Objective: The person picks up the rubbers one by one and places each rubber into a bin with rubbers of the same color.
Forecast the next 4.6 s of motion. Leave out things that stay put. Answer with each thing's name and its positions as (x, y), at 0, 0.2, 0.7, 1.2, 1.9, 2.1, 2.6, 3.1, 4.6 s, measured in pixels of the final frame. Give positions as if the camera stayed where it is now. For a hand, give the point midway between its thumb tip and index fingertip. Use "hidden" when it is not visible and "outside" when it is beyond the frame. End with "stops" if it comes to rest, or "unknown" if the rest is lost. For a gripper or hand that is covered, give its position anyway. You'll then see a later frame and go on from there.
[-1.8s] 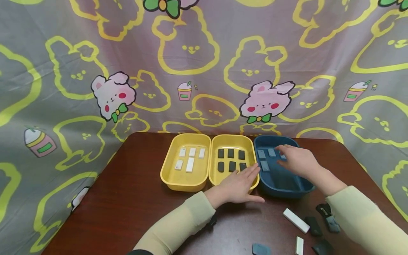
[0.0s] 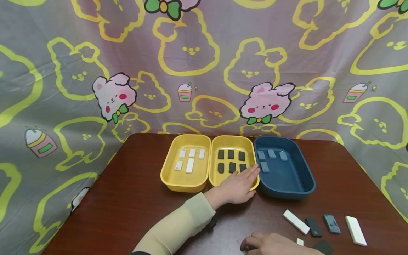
blue-gray rubber: (261, 251) (261, 251) (260, 250) (265, 224) (283, 167) (282, 164) hidden hidden (276, 166)
right hand: outside outside outside (261, 230) (280, 171) (279, 168) (277, 167) unknown

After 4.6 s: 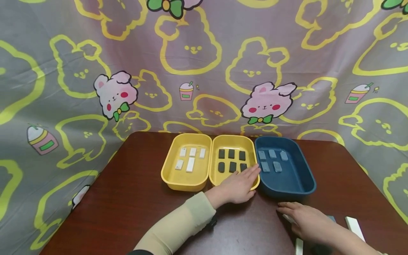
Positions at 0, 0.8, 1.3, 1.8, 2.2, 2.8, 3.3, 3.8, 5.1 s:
long white rubber: (289, 218) (296, 225) (295, 225) (295, 222) (292, 211) (275, 184) (253, 174) (218, 163) hidden
left hand: (259, 181) (258, 181) (258, 181) (259, 181) (255, 180) (202, 156) (169, 153) (166, 155) (166, 156)
right hand: (283, 222) (290, 225) (291, 227) (291, 227) (288, 216) (272, 188) (250, 176) (216, 164) (202, 169)

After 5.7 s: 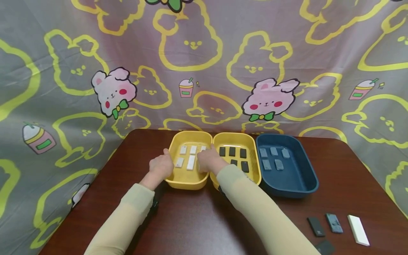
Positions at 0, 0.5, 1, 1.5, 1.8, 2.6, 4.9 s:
left hand: (166, 155) (166, 155) (166, 155) (166, 155) (167, 155) (176, 146) unknown
right hand: (202, 166) (201, 165) (201, 160) (242, 164) (282, 171) (334, 222) unknown

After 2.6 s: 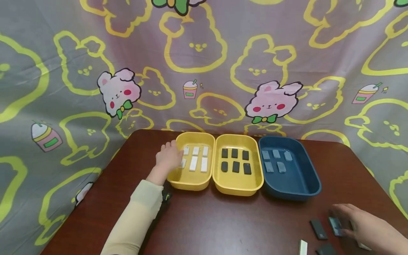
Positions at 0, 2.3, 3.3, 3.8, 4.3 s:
mottled blue-gray rubber: (336, 226) hidden (292, 167) stops

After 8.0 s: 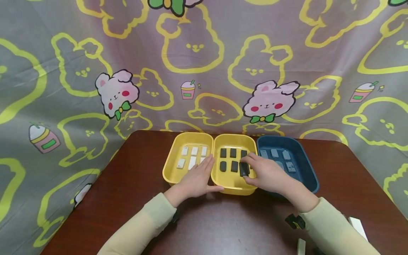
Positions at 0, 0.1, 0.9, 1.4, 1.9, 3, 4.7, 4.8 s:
black rectangular rubber: (244, 169) (236, 169) (220, 176) (222, 180) stops
wide black rubber: (324, 250) (324, 250) (324, 250) (324, 250) (324, 250) (324, 250) hidden (326, 229)
right hand: (242, 172) (235, 173) (218, 179) (221, 183) (223, 174) (316, 225) unknown

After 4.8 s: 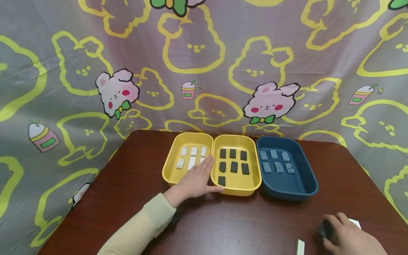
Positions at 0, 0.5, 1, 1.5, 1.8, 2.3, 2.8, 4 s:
wide black rubber: (325, 229) (293, 183) (251, 163) (234, 166) (234, 173) (236, 181) stops
right hand: (324, 236) (291, 188) (249, 166) (233, 169) (233, 175) (235, 183) (236, 180) unknown

